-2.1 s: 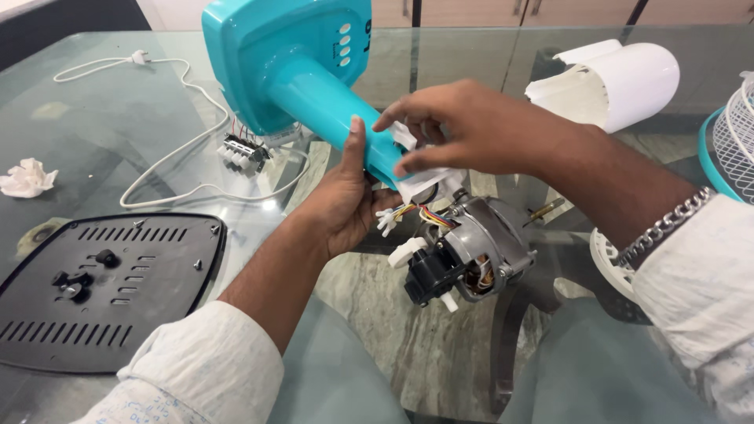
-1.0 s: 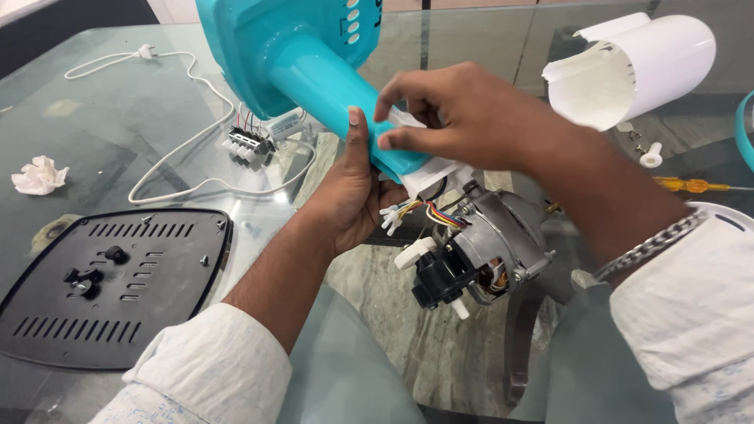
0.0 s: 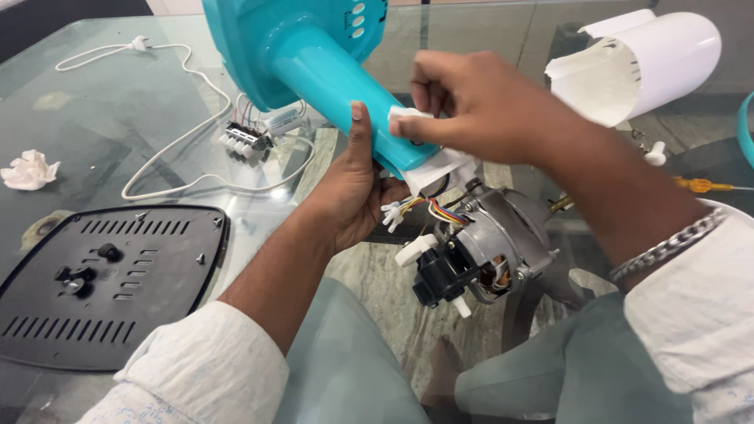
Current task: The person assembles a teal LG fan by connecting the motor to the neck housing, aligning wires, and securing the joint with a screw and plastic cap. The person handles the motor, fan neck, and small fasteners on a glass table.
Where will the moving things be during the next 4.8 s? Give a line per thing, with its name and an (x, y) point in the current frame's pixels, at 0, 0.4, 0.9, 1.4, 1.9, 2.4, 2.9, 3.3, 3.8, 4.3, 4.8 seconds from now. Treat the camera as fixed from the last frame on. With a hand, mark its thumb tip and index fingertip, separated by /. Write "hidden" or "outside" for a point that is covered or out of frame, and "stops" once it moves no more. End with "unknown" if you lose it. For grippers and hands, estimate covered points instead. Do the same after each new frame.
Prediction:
right hand: (399, 130)/(427, 107) (404, 147)/(393, 104) (413, 149)/(406, 104) (403, 135)/(394, 103) (417, 150)/(389, 110) (408, 151)/(411, 106) (401, 150)/(422, 105) (400, 149)/(417, 106) (407, 145)/(412, 103) (400, 143)/(422, 108) (401, 146)/(417, 106)

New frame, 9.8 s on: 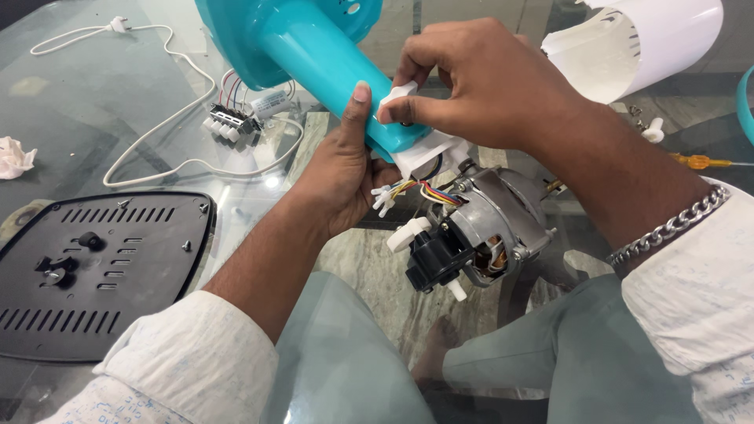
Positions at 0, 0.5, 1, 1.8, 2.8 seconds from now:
right hand: (389, 118)/(412, 85) (381, 107)/(415, 85) (379, 100)/(412, 77) stops

